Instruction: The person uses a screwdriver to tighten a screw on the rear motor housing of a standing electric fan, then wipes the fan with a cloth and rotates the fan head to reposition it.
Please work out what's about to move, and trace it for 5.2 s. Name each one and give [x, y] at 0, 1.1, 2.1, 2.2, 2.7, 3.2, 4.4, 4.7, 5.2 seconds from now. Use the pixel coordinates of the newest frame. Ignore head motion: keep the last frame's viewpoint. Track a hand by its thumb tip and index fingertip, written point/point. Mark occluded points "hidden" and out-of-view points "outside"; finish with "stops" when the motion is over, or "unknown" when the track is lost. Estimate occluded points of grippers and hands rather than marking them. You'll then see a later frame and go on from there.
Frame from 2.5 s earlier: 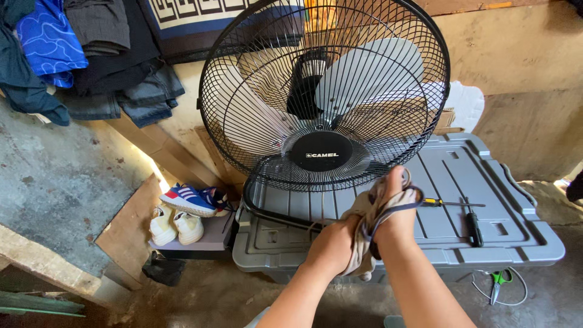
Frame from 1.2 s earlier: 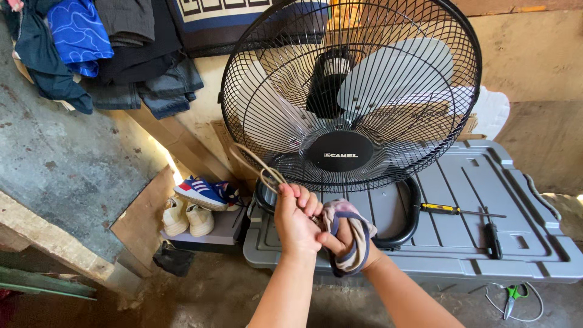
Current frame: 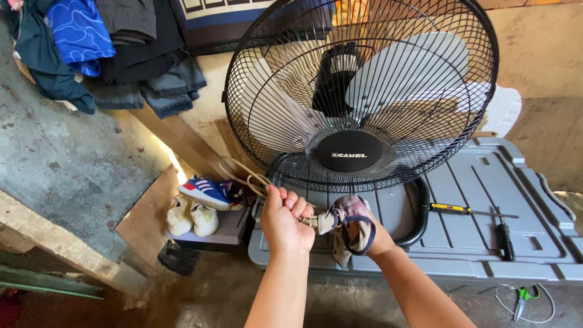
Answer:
beige cloth with navy trim: [348, 228] [377, 222] [377, 223] [377, 223] [375, 221] [368, 220] [374, 219] [377, 213] [365, 189]
beige power cord with plug: [260, 185] [291, 204] [293, 198] [294, 197] [302, 195] [320, 194] [306, 226] stops
left hand: [265, 188]/[280, 199] [274, 194]/[287, 195] [296, 200]/[277, 196] [295, 202]/[281, 201] [325, 209]/[323, 196] [324, 201]/[306, 203] [331, 188]/[323, 190] [336, 175]/[329, 172] [335, 99]/[305, 66]
right hand: [339, 231]/[336, 218] [377, 207]/[375, 195] [373, 202]/[370, 188] [373, 202]/[370, 188] [369, 202]/[364, 188] [360, 199]/[356, 188] [375, 183]/[370, 174] [379, 182]/[382, 164] [337, 182]/[355, 151]

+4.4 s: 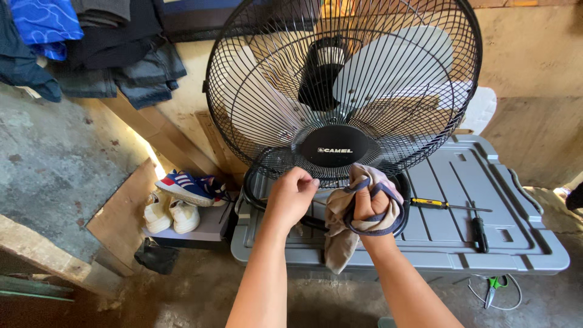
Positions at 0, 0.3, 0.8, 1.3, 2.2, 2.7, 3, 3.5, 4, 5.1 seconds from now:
beige cloth with navy trim: [359, 212] [363, 207] [351, 182] [344, 177] [352, 187] [360, 196] [358, 225] [358, 247] [340, 232] [354, 176]
left hand: [316, 182]/[308, 184] [322, 168]/[315, 165] [323, 88]/[292, 51] [340, 24]/outside [337, 38]/outside [335, 44]/outside [333, 47]/outside [332, 46]/outside [332, 44]/outside [341, 32]/outside
right hand: [361, 177]/[356, 167] [365, 176]/[368, 157] [322, 175]/[341, 144] [313, 177]/[323, 147] [318, 187]/[317, 163] [343, 176]/[347, 159] [350, 236]/[344, 212] [349, 224]/[354, 232] [349, 228]/[339, 210] [342, 198]/[332, 174]

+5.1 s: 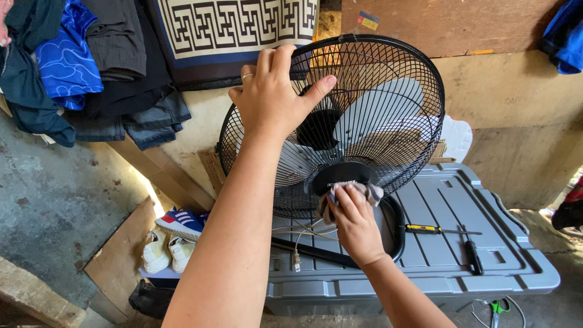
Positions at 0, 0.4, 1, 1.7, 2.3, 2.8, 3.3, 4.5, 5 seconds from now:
beige cloth with navy trim: [350, 197] [350, 198] [372, 176] [359, 178] [340, 201] [373, 182] [343, 175] [370, 199] [364, 242]
left hand: [334, 84]/[290, 50] [335, 84]/[292, 51] [336, 83]/[293, 51] [336, 83]/[292, 51] [334, 84]/[290, 52] [332, 84]/[289, 54] [332, 84]/[288, 52] [334, 86]/[291, 56] [329, 98]/[294, 56]
right hand: [340, 217]/[331, 196] [332, 221]/[324, 210] [356, 192]/[346, 171] [331, 185]/[354, 162] [330, 225]/[317, 205] [364, 195]/[366, 173] [330, 187]/[326, 171] [364, 208]/[361, 192] [367, 236]/[363, 214]

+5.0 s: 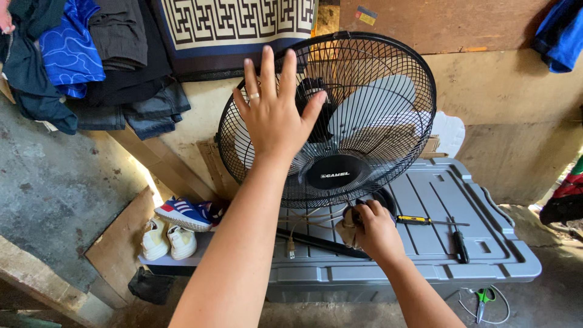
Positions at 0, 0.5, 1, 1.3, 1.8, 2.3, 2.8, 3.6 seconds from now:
beige cloth with navy trim: [353, 228] [364, 243] [359, 234] stops
left hand: [323, 93]/[289, 52] [327, 146]/[307, 112] [336, 191]/[331, 158] [345, 211]/[339, 177] [349, 219]/[339, 188] [346, 224]/[336, 195] [326, 223]/[323, 196] [325, 220]/[313, 195]
right hand: [360, 227]/[356, 206] [379, 211]/[390, 208] [370, 213]/[374, 205] [375, 210]/[381, 199] [371, 204]/[378, 193] [347, 217]/[359, 187] [346, 222]/[355, 191] [344, 221]/[353, 191]

